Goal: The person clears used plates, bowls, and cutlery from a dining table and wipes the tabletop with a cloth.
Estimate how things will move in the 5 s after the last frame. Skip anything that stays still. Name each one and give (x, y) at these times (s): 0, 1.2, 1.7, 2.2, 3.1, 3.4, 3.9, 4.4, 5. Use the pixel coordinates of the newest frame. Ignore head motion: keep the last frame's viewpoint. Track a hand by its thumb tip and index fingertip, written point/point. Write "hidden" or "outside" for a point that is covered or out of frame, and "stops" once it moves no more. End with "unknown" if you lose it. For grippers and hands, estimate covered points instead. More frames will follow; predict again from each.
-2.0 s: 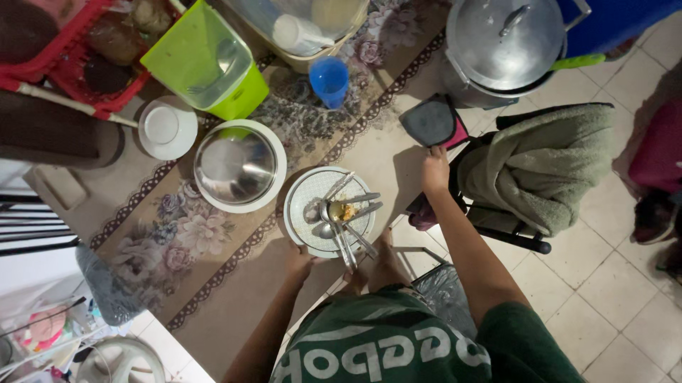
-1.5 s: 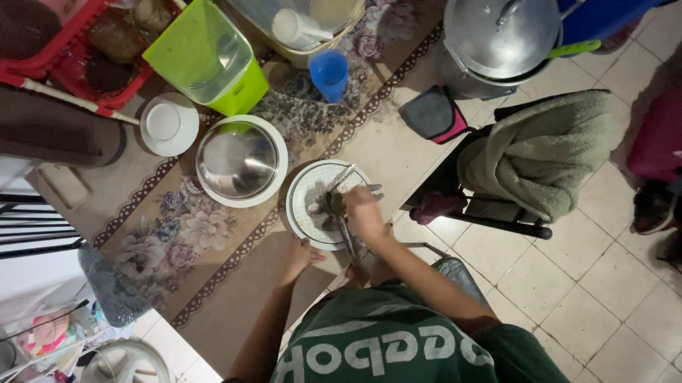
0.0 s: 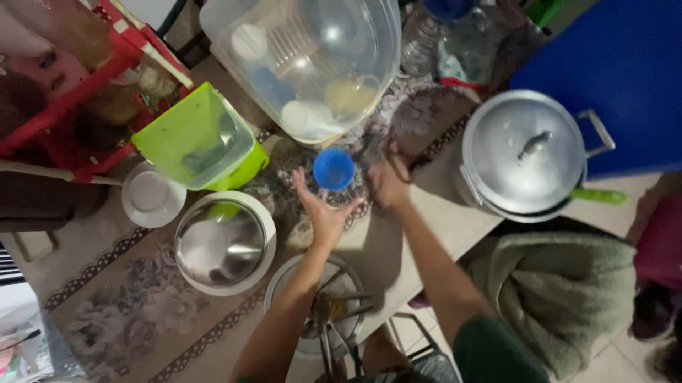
grey and pink cloth: (382, 157) (336, 178) (306, 195) (323, 206) (407, 105) (413, 151) (419, 185) (459, 215) (430, 237)
blue plastic cup: (334, 170) (267, 229) (251, 242) (261, 236) (322, 185) (323, 165) stops
stack of white plates with cutlery: (314, 305) (314, 305) (314, 305) (314, 305) (314, 305) (314, 305) (314, 305) (314, 305) (326, 292)
left hand: (361, 199)/(297, 172) (300, 227)/(215, 223) (283, 238)/(187, 236) (293, 238)/(204, 227) (350, 189)/(285, 171) (352, 168)/(289, 152) (334, 222)/(285, 205) (266, 319)/(264, 305) (280, 311)/(286, 304)
right hand: (374, 173)/(374, 155) (329, 200)/(317, 188) (310, 220)/(295, 211) (324, 223)/(308, 216) (385, 108)/(397, 85) (399, 149)/(403, 130) (406, 202)/(406, 204) (442, 224)/(447, 207) (411, 249)/(415, 232)

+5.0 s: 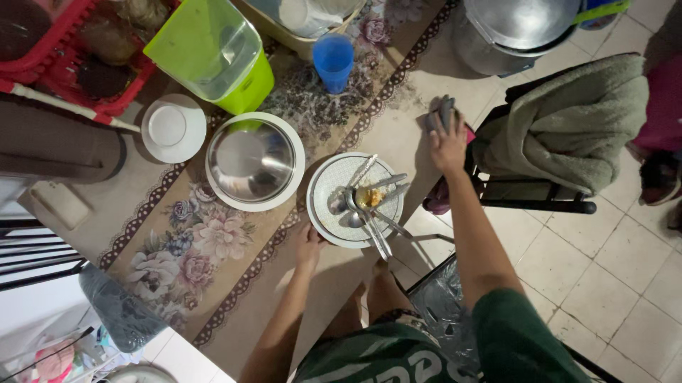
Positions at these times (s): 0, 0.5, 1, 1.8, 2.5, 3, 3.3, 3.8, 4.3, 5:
grey and pink cloth: (448, 119) (436, 114) (446, 109) (448, 85) (378, 166) (462, 135) (473, 149) (481, 165) (393, 194) (370, 201)
stack of white plates with cutlery: (355, 200) (326, 244) (316, 254) (318, 253) (325, 246) (334, 216) (349, 177) (384, 124) (385, 117) (385, 117)
left hand: (314, 226)/(318, 221) (288, 277)/(292, 271) (278, 280)/(287, 279) (280, 278)/(285, 270) (296, 273)/(295, 267) (304, 243)/(298, 236) (320, 201)/(315, 196) (356, 149)/(352, 144) (388, 277)/(399, 279) (382, 264)/(395, 260)
right hand: (430, 135)/(431, 118) (421, 134)/(422, 126) (437, 126)/(441, 108) (440, 96)/(444, 97) (383, 189)/(362, 181) (466, 153)/(459, 141) (475, 163)/(474, 151) (483, 171)/(481, 163) (390, 212)/(380, 194) (359, 224)/(360, 197)

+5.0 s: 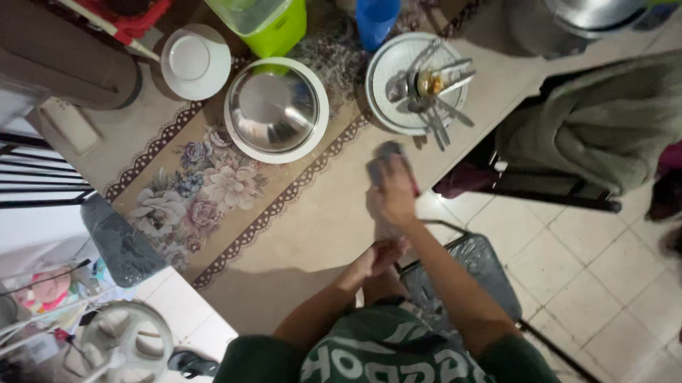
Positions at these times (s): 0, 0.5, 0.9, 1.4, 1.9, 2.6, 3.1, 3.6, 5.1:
grey and pink cloth: (392, 166) (354, 121) (372, 163) (307, 239) (249, 318) (232, 332) (161, 272) (290, 260) (146, 255)
left hand: (389, 236)/(402, 235) (393, 270)/(407, 281) (348, 294)/(362, 308) (216, 333)/(228, 353) (175, 355)/(185, 374) (158, 292)/(172, 305) (169, 266)/(183, 278) (148, 265)/(164, 276) (106, 266)/(118, 274)
right hand: (377, 188)/(383, 160) (347, 142)/(344, 121) (359, 172)/(361, 152) (295, 257)/(303, 239) (226, 329)/(234, 311) (215, 328)/(225, 320) (151, 289)/(156, 272) (276, 249)/(295, 242) (117, 257)/(131, 235)

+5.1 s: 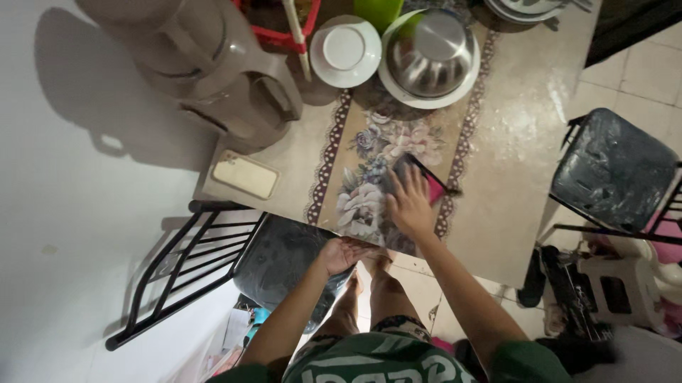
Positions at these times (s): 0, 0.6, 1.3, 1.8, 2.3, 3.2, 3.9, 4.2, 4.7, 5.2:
grey and pink cloth: (418, 179) (346, 131) (322, 180) (497, 202) (385, 131) (508, 128) (626, 110) outside outside outside
left hand: (351, 238)/(366, 239) (335, 233)/(354, 234) (332, 226)/(343, 232) (378, 242)/(398, 250) (398, 250)/(410, 261) (516, 190)/(539, 198) (579, 124)/(599, 119) (562, 78)/(558, 96) (505, 14)/(517, 19) outside
right hand: (390, 197)/(393, 170) (330, 153)/(322, 132) (319, 211)/(302, 200) (471, 206)/(481, 188) (372, 141)/(369, 124) (516, 141)/(510, 125) (665, 119)/(668, 96) outside outside outside

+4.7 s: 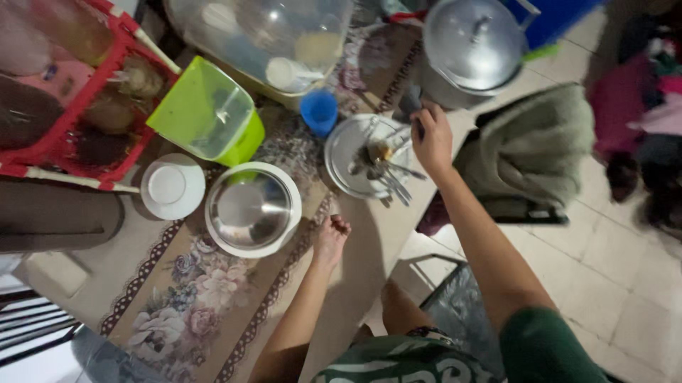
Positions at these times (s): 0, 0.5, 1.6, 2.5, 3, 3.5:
grey and pink cloth: (411, 106) (404, 77) stops
blue plastic cup: (319, 112) (319, 112) (352, 126) (364, 137) (362, 148) (408, 160)
stack of white plates with cutlery: (368, 156) (368, 156) (368, 156) (368, 156) (378, 163) (422, 184)
left hand: (326, 215)/(335, 222) (326, 185)/(330, 179) (375, 128)/(325, 98) (322, 147)/(310, 137) (340, 156)/(326, 157) (377, 158)/(369, 155)
right hand: (415, 119)/(417, 112) (443, 139)/(439, 136) (445, 134)/(451, 121) (416, 158)/(413, 154) (418, 166)/(415, 160) (465, 202)/(469, 186)

